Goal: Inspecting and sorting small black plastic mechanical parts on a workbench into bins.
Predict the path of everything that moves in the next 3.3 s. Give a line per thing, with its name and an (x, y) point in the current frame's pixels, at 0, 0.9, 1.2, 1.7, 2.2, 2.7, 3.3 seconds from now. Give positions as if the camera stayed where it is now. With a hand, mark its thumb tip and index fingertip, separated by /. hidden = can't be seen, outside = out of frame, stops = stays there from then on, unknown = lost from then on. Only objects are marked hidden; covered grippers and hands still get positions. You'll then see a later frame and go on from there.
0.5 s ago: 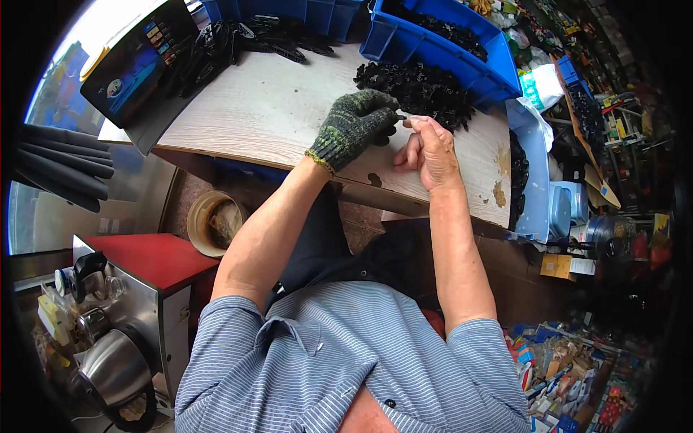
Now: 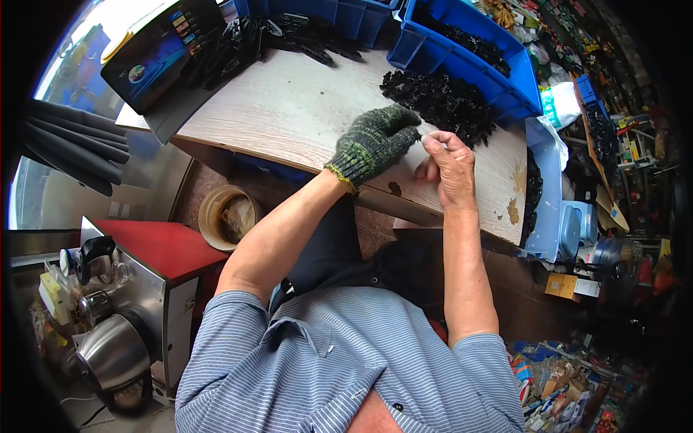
long black plastic part: hidden (313, 77) (375, 119) (411, 170) (403, 172) (402, 173) (396, 149)
left hand: (409, 126)/(409, 119) (315, 78)/(304, 75) (370, 129)/(367, 112) (425, 158)/(422, 143) (421, 141)/(416, 145) (414, 142)/(413, 140) (391, 128)/(389, 115)
right hand: (426, 138)/(425, 139) (434, 138)/(432, 139) (440, 137)/(436, 137) (434, 148)/(434, 144) (431, 146)/(431, 144) (424, 144)/(428, 163) (502, 142)/(492, 147)

